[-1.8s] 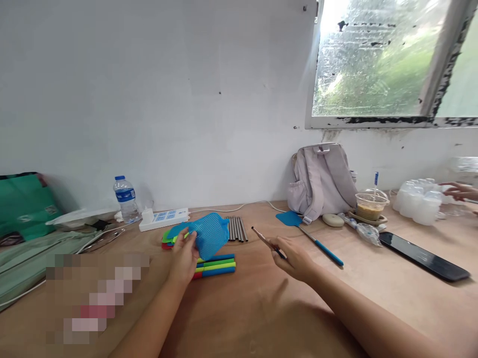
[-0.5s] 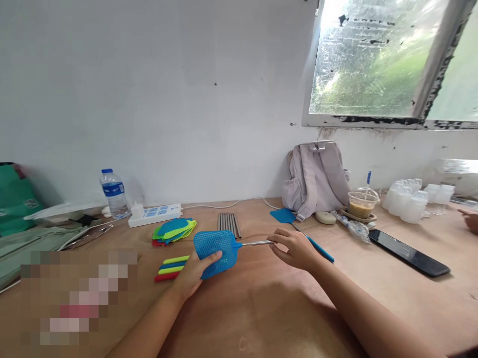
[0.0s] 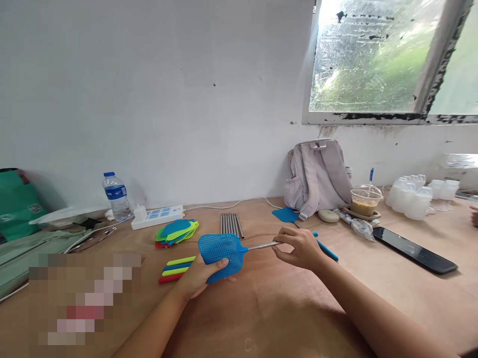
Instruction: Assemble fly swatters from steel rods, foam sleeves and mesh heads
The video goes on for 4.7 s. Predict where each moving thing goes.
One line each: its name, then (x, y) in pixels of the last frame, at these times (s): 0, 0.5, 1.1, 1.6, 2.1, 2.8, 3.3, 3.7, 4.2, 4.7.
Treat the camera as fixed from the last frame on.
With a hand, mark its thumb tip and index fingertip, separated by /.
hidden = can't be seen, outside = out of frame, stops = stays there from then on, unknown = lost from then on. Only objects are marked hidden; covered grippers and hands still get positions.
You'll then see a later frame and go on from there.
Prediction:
blue mesh swatter head: (222, 256) (222, 257) (222, 255) (221, 256) (220, 254) (223, 257) (222, 258) (221, 258) (225, 245) (280, 208)
steel rod with blue foam grip: (278, 242) (278, 244) (277, 244) (276, 248) (276, 248) (277, 251) (276, 251) (275, 252) (279, 243) (311, 226)
left hand: (231, 260)/(232, 245) (231, 260)/(231, 243) (231, 260)/(232, 243) (230, 260)/(229, 244) (228, 259)/(229, 243) (231, 261)/(232, 251) (232, 263)/(234, 253) (230, 262)/(234, 246) (207, 242)/(219, 238) (182, 238)/(188, 240)
right hand: (276, 246)/(274, 244) (275, 248)/(274, 247) (273, 249)/(272, 249) (269, 251)/(270, 251) (269, 251)/(270, 251) (266, 255)/(268, 257) (265, 256)/(268, 259) (264, 256)/(267, 259) (281, 248)/(268, 242) (310, 228)/(306, 224)

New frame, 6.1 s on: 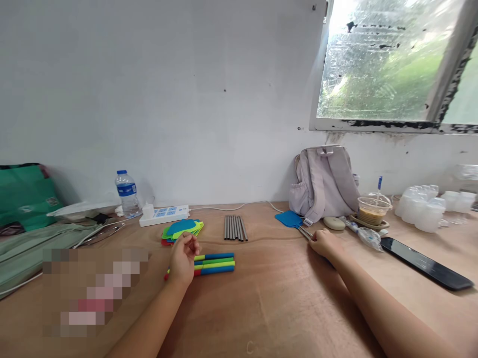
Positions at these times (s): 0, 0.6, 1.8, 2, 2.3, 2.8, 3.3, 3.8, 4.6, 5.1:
steel rod: (244, 229) (244, 229) (258, 231) (257, 232) (257, 231) (277, 221) (289, 238) (289, 245) (289, 222) (276, 222)
blue foam sleeve: (220, 256) (220, 256) (231, 252) (234, 252) (241, 253) (246, 256) (251, 255) (251, 255) (268, 251) (268, 262)
left hand: (192, 236)/(193, 242) (216, 256)/(222, 255) (225, 261)/(231, 250) (231, 263)/(235, 250) (245, 263)/(248, 248) (255, 268)/(261, 261) (254, 270)/(259, 265) (250, 265)/(252, 263) (262, 273)/(274, 258) (251, 268)/(263, 255)
right hand: (313, 240)/(314, 241) (249, 249)/(245, 241) (263, 240)/(265, 239) (262, 239)/(264, 238) (263, 237)/(263, 240) (271, 227)/(270, 237) (271, 252)/(271, 249) (270, 253)/(267, 250) (277, 239)/(281, 228) (270, 246)/(267, 238)

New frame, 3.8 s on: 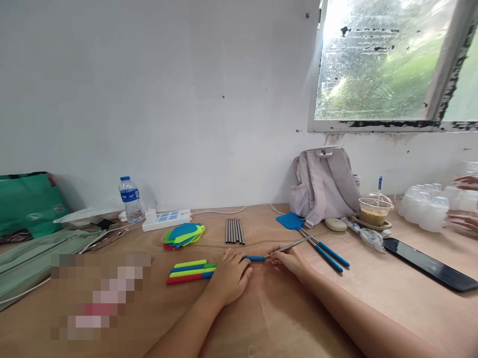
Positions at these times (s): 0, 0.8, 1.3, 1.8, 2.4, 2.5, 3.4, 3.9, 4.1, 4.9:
steel rod: (287, 248) (285, 226) (271, 226) (273, 234) (280, 233) (280, 233) (278, 235) (270, 237) (260, 242) (264, 241)
blue foam sleeve: (252, 259) (267, 254) (268, 265) (270, 267) (272, 266) (272, 266) (277, 265) hidden hidden hidden
blue mesh swatter head: (184, 231) (184, 231) (184, 231) (184, 231) (184, 233) (185, 232) (185, 224) (216, 230) (215, 233) (229, 244)
left hand: (251, 269)/(254, 266) (263, 276)/(275, 261) (252, 271)/(264, 258) (179, 242)/(180, 233) (175, 247)/(181, 235) (174, 248)/(181, 237) (172, 230)/(163, 223) (203, 241)/(201, 228) (206, 245)/(202, 238) (221, 258)/(216, 253)
right hand: (272, 256)/(269, 253) (277, 241)/(281, 230) (271, 249)/(267, 241) (270, 252)/(268, 248) (276, 245)/(268, 253) (275, 246)/(268, 254) (272, 246)/(268, 257) (269, 251)/(263, 256) (269, 254)/(263, 249) (277, 248)/(268, 241)

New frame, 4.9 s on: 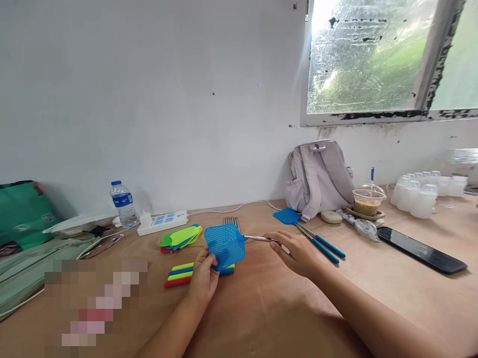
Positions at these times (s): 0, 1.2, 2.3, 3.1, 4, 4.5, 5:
steel rod: (261, 239) (264, 250) (276, 225) (305, 226) (305, 231) stops
blue foam sleeve: hidden hidden (298, 233) hidden (327, 247) stops
blue mesh swatter head: (225, 245) (226, 259) (245, 215) (286, 216) stops
steel rod: (238, 223) (238, 223) (238, 223) (238, 223) (236, 232) (244, 233) (250, 227)
blue foam sleeve: (226, 271) (226, 271) (226, 271) (226, 271) (218, 275) (222, 276) (235, 281)
left hand: (219, 258)/(213, 254) (234, 256)/(228, 248) (207, 247)/(208, 244) (219, 268)/(228, 263) (220, 279)/(226, 274) (225, 278)/(231, 276) (240, 283)/(244, 283)
right hand: (274, 244)/(265, 239) (275, 250)/(268, 247) (289, 231)/(285, 231) (303, 231)/(306, 228) (245, 248)/(242, 243) (256, 240)/(258, 239) (263, 231)/(261, 236)

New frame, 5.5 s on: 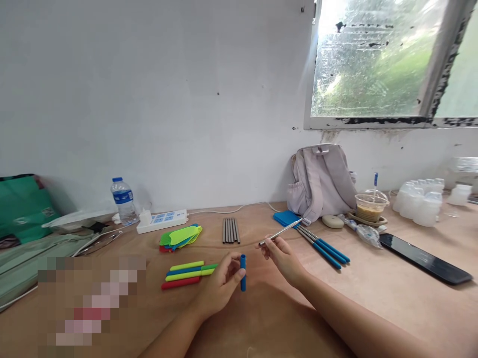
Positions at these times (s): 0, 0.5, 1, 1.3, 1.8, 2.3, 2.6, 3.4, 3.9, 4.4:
steel rod: (281, 232) (273, 236) (262, 234) (263, 233) (261, 238) (261, 236) (261, 237) (256, 242) (266, 237) (267, 235)
blue foam sleeve: (243, 272) (252, 277) (252, 277) (253, 279) (252, 279) (261, 275) (262, 275) (261, 276) (265, 274) (265, 272)
left hand: (244, 269)/(245, 261) (255, 283)/(257, 268) (252, 287)/(259, 269) (247, 291)/(254, 277) (192, 241)/(194, 240) (169, 248)/(170, 247) (175, 252)/(174, 250) (178, 249)/(177, 249) (177, 244)/(177, 241) (177, 237)/(174, 236)
right hand: (267, 238)/(265, 243) (255, 256)/(254, 261) (254, 264)/(252, 265) (254, 258)/(253, 270) (253, 260)/(250, 267) (259, 257)/(256, 261) (259, 258)/(258, 260) (256, 255)/(263, 269) (261, 251)/(262, 262) (263, 249)/(264, 262)

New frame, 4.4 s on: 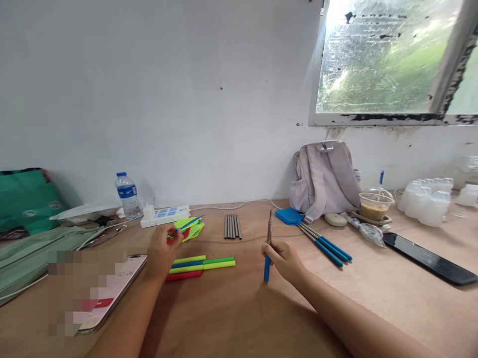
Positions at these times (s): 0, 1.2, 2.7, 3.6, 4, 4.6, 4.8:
steel rod: (270, 232) (249, 241) (234, 257) (239, 259) (241, 263) (246, 266) (243, 261)
blue foam sleeve: (267, 267) (262, 267) (260, 273) (264, 275) (265, 275) (267, 278) (265, 270)
left hand: (180, 231)/(177, 230) (188, 241)/(190, 240) (213, 238)/(210, 238) (221, 246)/(216, 244) (226, 253)/(220, 250) (231, 256)/(229, 260) (218, 252)/(215, 247)
right hand: (264, 246)/(266, 258) (251, 260)/(255, 268) (248, 272)/(247, 269) (249, 273)/(250, 275) (249, 274)/(250, 279) (250, 280)/(251, 274) (252, 273)/(251, 266)

